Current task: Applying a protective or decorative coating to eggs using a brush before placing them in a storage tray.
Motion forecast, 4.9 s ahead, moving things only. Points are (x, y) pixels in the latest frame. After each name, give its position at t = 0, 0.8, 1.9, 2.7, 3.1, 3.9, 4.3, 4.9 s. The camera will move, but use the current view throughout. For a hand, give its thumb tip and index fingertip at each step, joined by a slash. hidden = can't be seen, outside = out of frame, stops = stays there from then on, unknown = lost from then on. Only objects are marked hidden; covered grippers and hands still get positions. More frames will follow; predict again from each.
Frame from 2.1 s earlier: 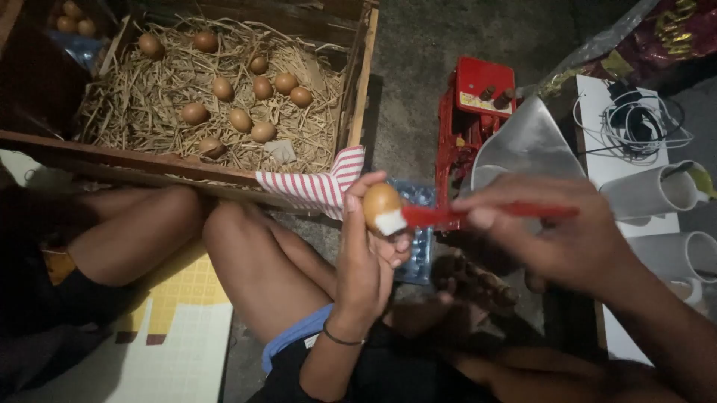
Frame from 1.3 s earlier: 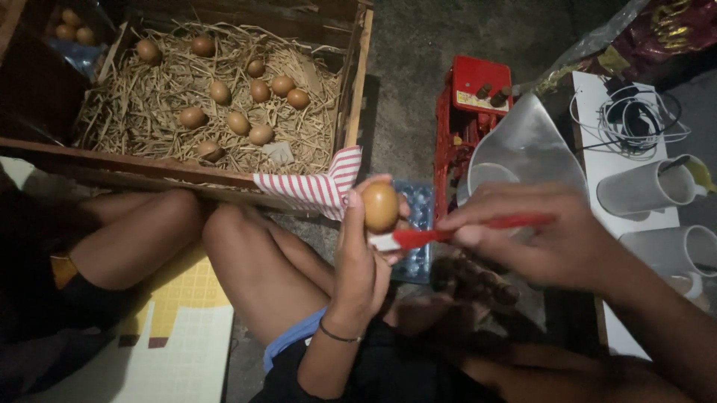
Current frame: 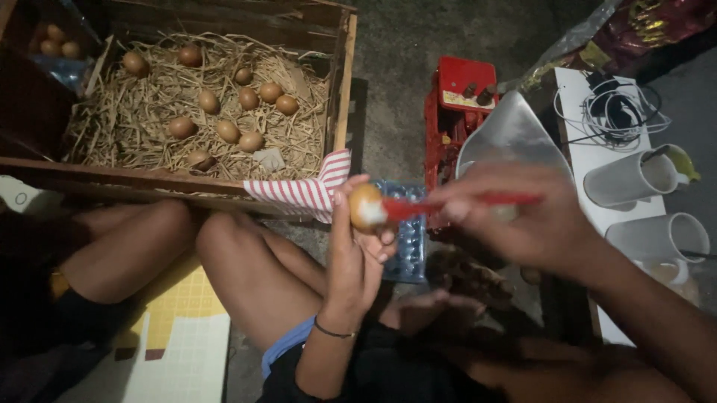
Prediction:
red brush with white bristles: (450, 205) (443, 224) (441, 225) (484, 178) (475, 178) (461, 196) (429, 242) (442, 230)
left hand: (336, 197)/(362, 177) (341, 195)/(380, 187) (348, 194)/(383, 190) (352, 196)/(380, 191) (346, 192)/(381, 187) (351, 193)/(383, 192) (334, 190)/(362, 176) (337, 191)/(372, 189)
right hand: (451, 215)/(436, 209) (446, 238)/(426, 224) (445, 239)/(426, 230) (483, 192)/(471, 174) (475, 194)/(462, 172) (464, 209)/(449, 192) (444, 264)/(416, 251) (447, 248)/(425, 233)

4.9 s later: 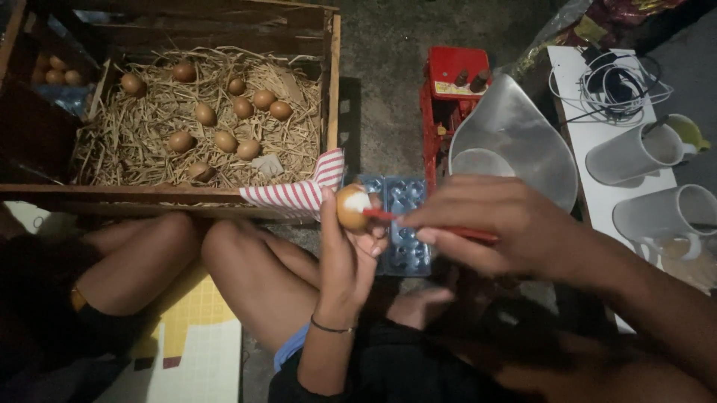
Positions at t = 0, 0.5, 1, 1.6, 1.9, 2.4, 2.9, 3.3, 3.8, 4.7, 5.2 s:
red brush with white bristles: (423, 223) (438, 198) (430, 235) (431, 213) (425, 234) (430, 221) (445, 187) (419, 234) (427, 203) (425, 203) (422, 221)
left hand: (324, 193)/(359, 188) (336, 194)/(364, 185) (331, 194)/(359, 189) (330, 196)/(360, 176) (329, 194)/(361, 184) (322, 193)/(355, 175) (329, 195)/(363, 189) (323, 190)/(363, 172) (315, 192)/(356, 178) (327, 191)/(369, 178) (330, 195)/(356, 179)
right hand: (430, 241)/(407, 228) (444, 206)/(422, 197) (436, 248)/(415, 239) (437, 230)/(417, 217) (434, 247)/(409, 235) (436, 236)/(413, 222) (452, 205)/(429, 181) (429, 245)/(406, 236) (432, 218)/(417, 203) (436, 222)/(416, 208) (429, 235)/(405, 223)

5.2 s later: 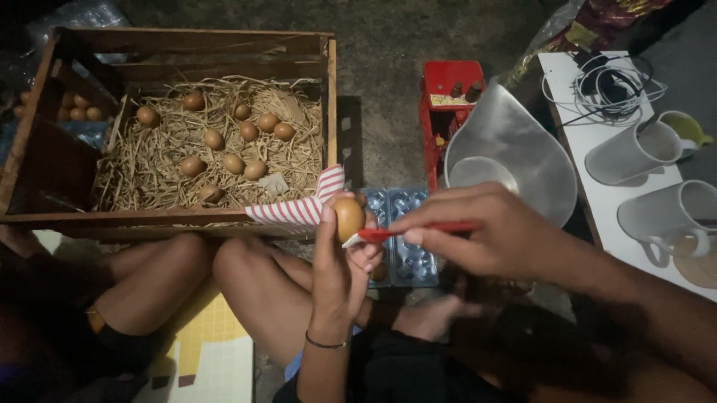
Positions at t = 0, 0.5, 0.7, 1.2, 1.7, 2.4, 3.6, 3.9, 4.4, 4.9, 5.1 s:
red brush with white bristles: (411, 231) (409, 236) (409, 247) (411, 231) (424, 205) (430, 211) (439, 216) (440, 203) (428, 264) (444, 222) (428, 256)
brown egg: (347, 219) (338, 213) (341, 215) (338, 213) (348, 215) (356, 212) (354, 210) (361, 219) (355, 215) (365, 217) (352, 212)
left hand: (326, 210)/(351, 194) (314, 207)/(347, 193) (308, 206)/(346, 192) (318, 208)/(353, 197) (321, 206)/(357, 192) (333, 211)/(368, 200) (330, 204)/(366, 188) (330, 208)/(370, 198) (332, 208)/(366, 199) (337, 208)/(367, 188) (327, 205)/(356, 185)
right hand: (419, 244)/(395, 233) (419, 259)/(392, 240) (418, 261)/(389, 250) (420, 246)/(397, 232) (429, 221)/(409, 199) (430, 220)/(420, 217) (428, 241)/(415, 219) (431, 212)/(414, 210) (423, 277)/(400, 266) (438, 234)/(421, 224) (424, 266)/(404, 257)

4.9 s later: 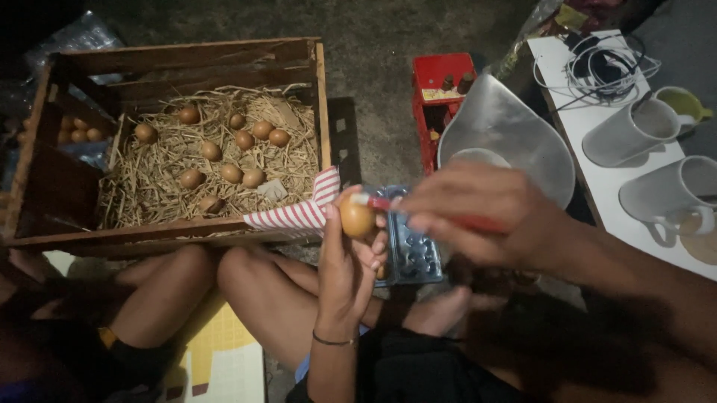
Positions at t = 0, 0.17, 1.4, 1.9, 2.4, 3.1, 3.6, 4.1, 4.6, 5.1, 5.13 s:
red brush with white bristles: (428, 213) (415, 248) (496, 176) (503, 158) (487, 120) (468, 177) (468, 180) (467, 181) (471, 173) (467, 179) (467, 179)
brown egg: (356, 215) (344, 211) (371, 198) (366, 201) (364, 202) (360, 200) stops
left hand: (328, 207)/(356, 186) (318, 205)/(345, 184) (390, 211)/(391, 194) (384, 215)/(388, 197) (383, 215)/(385, 198) (381, 220)/(382, 205) (383, 218)/(384, 209) (383, 218)/(385, 209) (382, 222)/(387, 205) (435, 204)/(427, 184) (436, 203)/(428, 182)
right hand: (423, 225)/(406, 217) (412, 258)/(392, 250) (481, 194)/(462, 175) (487, 169)/(475, 169) (508, 143)/(485, 127) (463, 201)/(465, 185) (465, 201)/(466, 186) (463, 200)/(463, 189) (464, 189)/(467, 189) (457, 199)/(458, 188) (457, 199)/(458, 188)

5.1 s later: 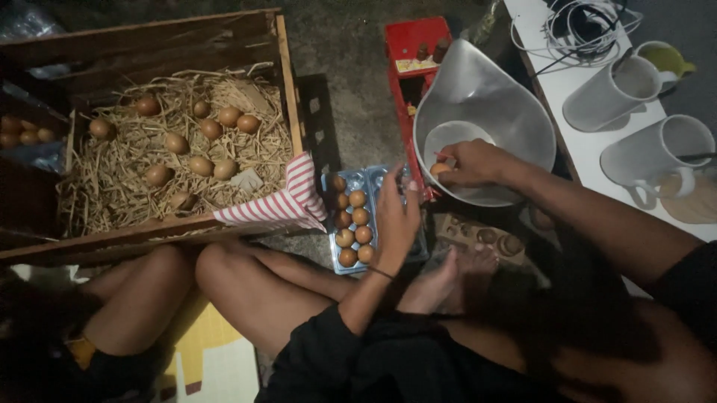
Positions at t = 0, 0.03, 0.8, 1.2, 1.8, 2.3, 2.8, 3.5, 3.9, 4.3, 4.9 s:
red brush with white bristles: (448, 156) (448, 155) (462, 118) (414, 135) (437, 157) (406, 188) (385, 239) (377, 234) (388, 193) (377, 237) (378, 212)
brown egg: (441, 170) (441, 170) (440, 144) (386, 151) (328, 191) (328, 208) (311, 200) (311, 203) stops
left hand: (413, 187)/(404, 166) (414, 186)/(404, 163) (416, 180)/(414, 159) (375, 163)/(378, 143) (314, 186)/(339, 167) (316, 198)/(346, 186) (292, 193)/(316, 175) (284, 193)/(326, 183) (282, 196)/(322, 179) (286, 197)/(325, 187) (284, 197)/(320, 181)
right hand: (439, 178)/(439, 166) (439, 178)/(440, 166) (454, 144)/(448, 136) (394, 161)/(390, 127) (434, 125)/(411, 167) (389, 209)/(377, 196) (383, 252)/(361, 242) (380, 247)/(363, 233) (387, 201)/(368, 190) (376, 256)/(361, 252) (383, 224)/(364, 214)

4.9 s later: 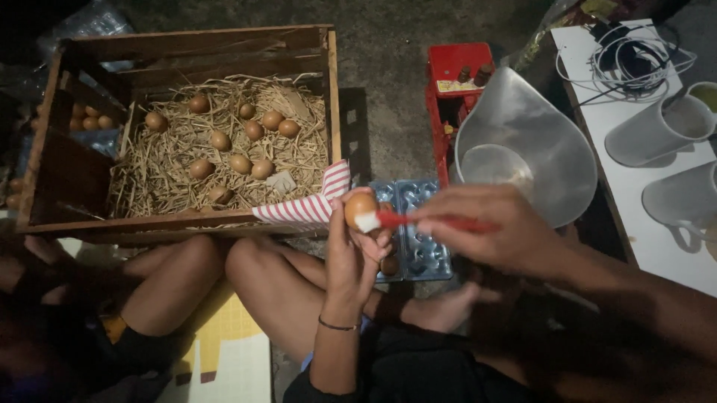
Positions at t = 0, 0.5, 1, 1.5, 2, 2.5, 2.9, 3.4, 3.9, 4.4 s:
red brush with white bristles: (428, 222) (439, 197) (419, 232) (415, 250) (421, 237) (421, 249) (437, 219) (458, 191) (424, 183) (410, 210)
brown egg: (361, 209) (359, 211) (361, 210) (361, 210) (360, 210) (359, 208) (361, 203) (363, 207) (362, 206) (346, 208)
left hand: (330, 199)/(364, 187) (334, 198)/(368, 194) (329, 195)/(363, 185) (336, 197)/(366, 193) (329, 196)/(362, 184) (332, 200)/(367, 191) (331, 196)/(359, 179) (340, 198)/(367, 181) (341, 196)/(370, 183) (318, 203)/(346, 184)
right hand: (431, 234)/(414, 222) (434, 208)/(428, 193) (418, 243)/(406, 235) (417, 260)/(400, 257) (418, 249)/(406, 245) (422, 264)/(406, 256) (435, 234)/(420, 218) (456, 210)/(438, 191) (432, 198)/(410, 178) (412, 220)/(392, 212)

